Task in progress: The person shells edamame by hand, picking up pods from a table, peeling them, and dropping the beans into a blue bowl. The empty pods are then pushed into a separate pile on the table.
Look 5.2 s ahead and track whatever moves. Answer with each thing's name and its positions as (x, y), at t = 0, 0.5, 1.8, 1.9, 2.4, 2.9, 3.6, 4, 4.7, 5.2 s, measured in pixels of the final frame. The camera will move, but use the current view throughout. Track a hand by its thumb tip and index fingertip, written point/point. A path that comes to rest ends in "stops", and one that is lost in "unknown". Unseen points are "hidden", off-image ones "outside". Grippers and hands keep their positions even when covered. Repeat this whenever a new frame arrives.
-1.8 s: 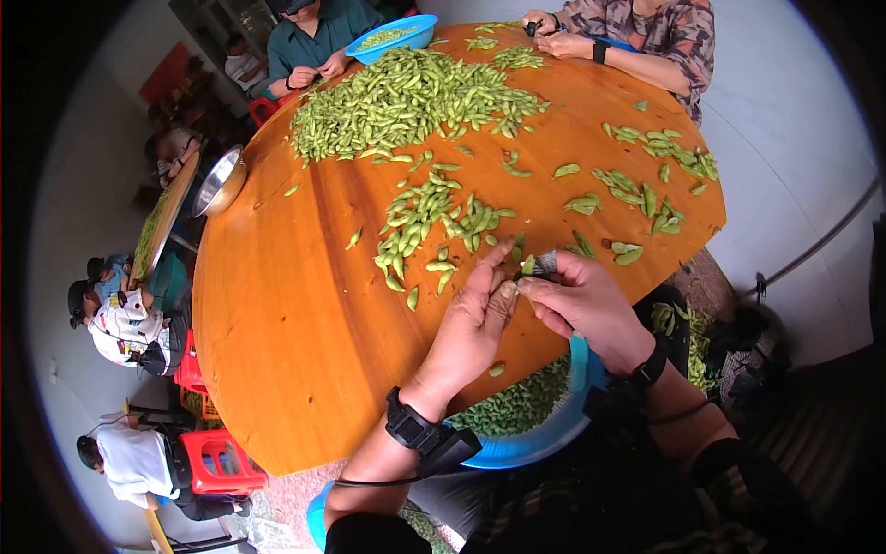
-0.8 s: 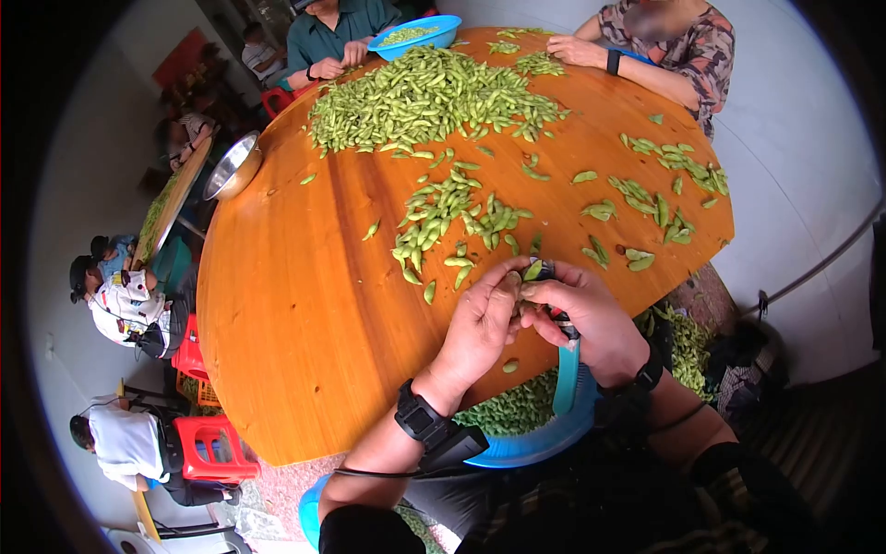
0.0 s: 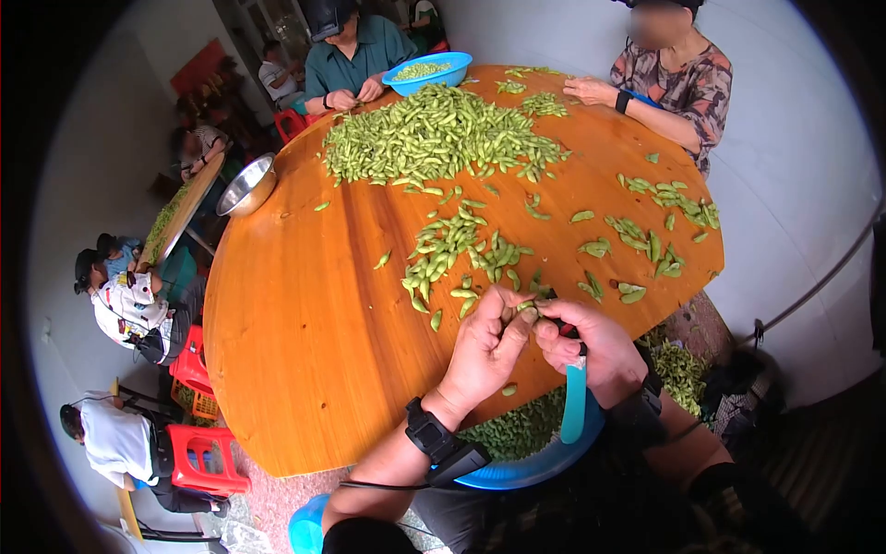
knife with turquoise handle: (579, 355) (587, 353) (567, 352) (566, 357) (570, 334) (583, 382) (583, 379) (657, 303) (639, 347) (595, 358)
green edamame pod: (527, 307) (533, 305) (537, 293) (536, 293) (543, 308) (551, 315) (551, 318) (629, 246) hidden hidden
left hand: (528, 315)/(526, 311) (522, 308)/(536, 290) (529, 308)/(524, 309) (519, 306)/(521, 304) (520, 306)/(525, 302) (525, 327)/(536, 318) (526, 331)/(534, 320) (531, 452)/(542, 438) (466, 299)/(463, 291) (515, 317)/(523, 295)
right hand: (543, 302)/(554, 329) (552, 295)/(560, 322) (535, 306)/(544, 317) (532, 306)/(535, 316) (537, 323)/(546, 328) (550, 328)/(553, 336) (550, 333)/(554, 335) (635, 253)/(634, 263) (612, 307)/(598, 302) (554, 316)/(538, 318)

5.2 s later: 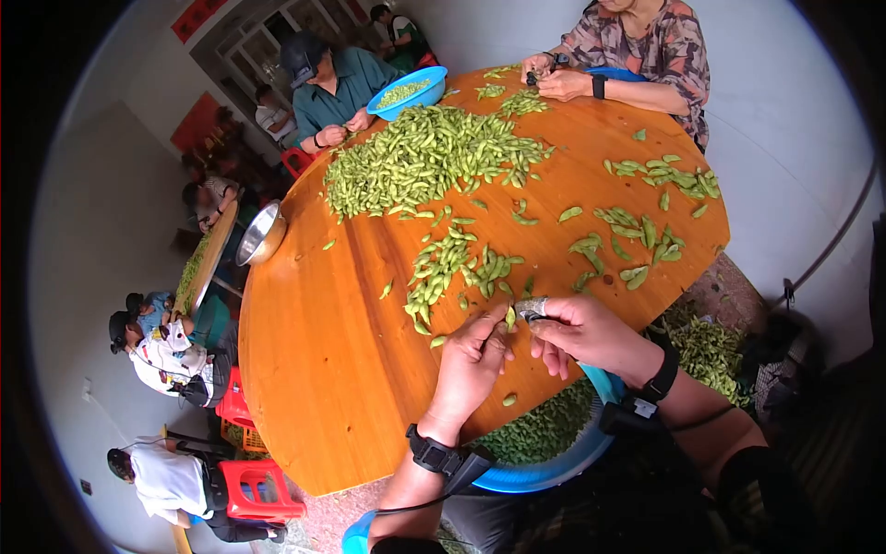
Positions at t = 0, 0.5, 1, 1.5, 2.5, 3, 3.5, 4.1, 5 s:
knife with turquoise handle: (584, 363) (577, 371) (577, 371) (577, 386) (613, 337) (647, 308) (635, 349) (597, 394) (565, 376)
green edamame pod: (509, 316) (509, 318) (510, 323) (510, 324) (564, 273) hidden hidden hidden hidden
green edamame pod: (439, 341) (439, 341) (439, 341) (439, 341) (439, 341) (439, 341) (476, 345) (524, 350) (521, 365)
left hand: (503, 331)/(509, 308) (513, 337)/(513, 308) (507, 329)/(518, 313) (511, 330)/(518, 310) (493, 346)/(503, 325) (537, 427)/(534, 420) (456, 342)/(452, 338) (530, 362)/(526, 343) (508, 363)/(521, 354)
right hand: (536, 327)/(523, 330) (529, 335)/(522, 343) (529, 332)/(523, 335) (527, 340)/(516, 334) (586, 286)/(572, 275) (620, 259)/(620, 269) (594, 311)/(576, 305) (549, 359)/(540, 364) (547, 379)/(538, 370)

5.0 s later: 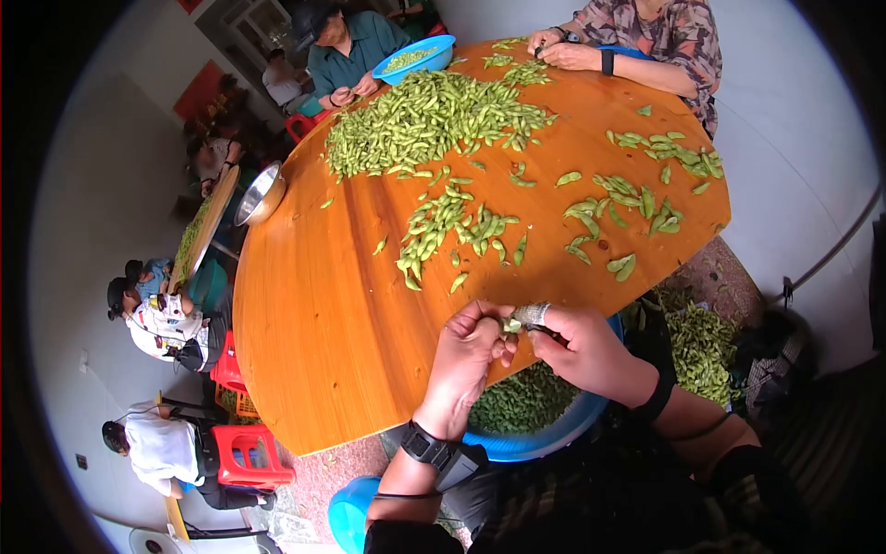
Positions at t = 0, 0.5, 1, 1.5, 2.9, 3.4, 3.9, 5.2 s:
knife with turquoise handle: (554, 337) (571, 320) (578, 356) (554, 329) (584, 368) (581, 367) (587, 376) (609, 232)
green edamame pod: (511, 325) (535, 303) (527, 315) (519, 327) hidden hidden hidden hidden
green edamame pod: (458, 283) (458, 283) (458, 283) (458, 283) (510, 315) (509, 315) (510, 313) hidden
left hand: (497, 320)/(510, 312) (497, 312)/(504, 301) (512, 325)/(519, 319) (505, 326)/(521, 324) (512, 326)/(511, 304) (504, 322)/(512, 311) (507, 317)/(505, 308) (503, 366)/(505, 354)
right hand: (535, 338)/(526, 328) (550, 320)/(541, 308) (529, 326)/(538, 328) (523, 333)/(546, 334) (528, 328)/(525, 336) (527, 322)/(515, 323) (533, 329)/(521, 319) (582, 226)/(591, 227)

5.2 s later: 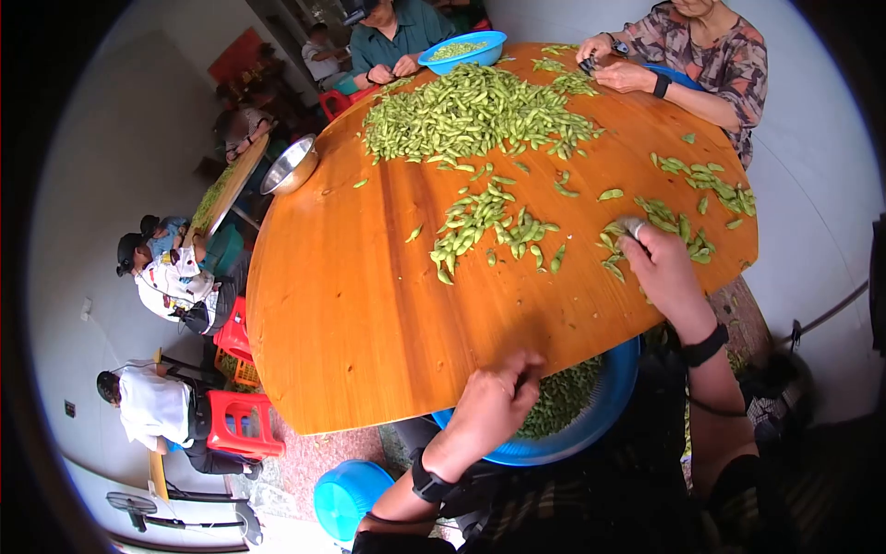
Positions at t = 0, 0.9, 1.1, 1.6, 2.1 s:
left hand: (531, 372)/(534, 360) (514, 449)/(510, 443) (516, 452)/(511, 445) (532, 453)/(522, 451) (600, 367)/(599, 362)
right hand: (624, 244)/(632, 247) (715, 413)/(712, 405) (692, 470)/(691, 469) (684, 494)/(684, 490) (672, 506)/(668, 508)

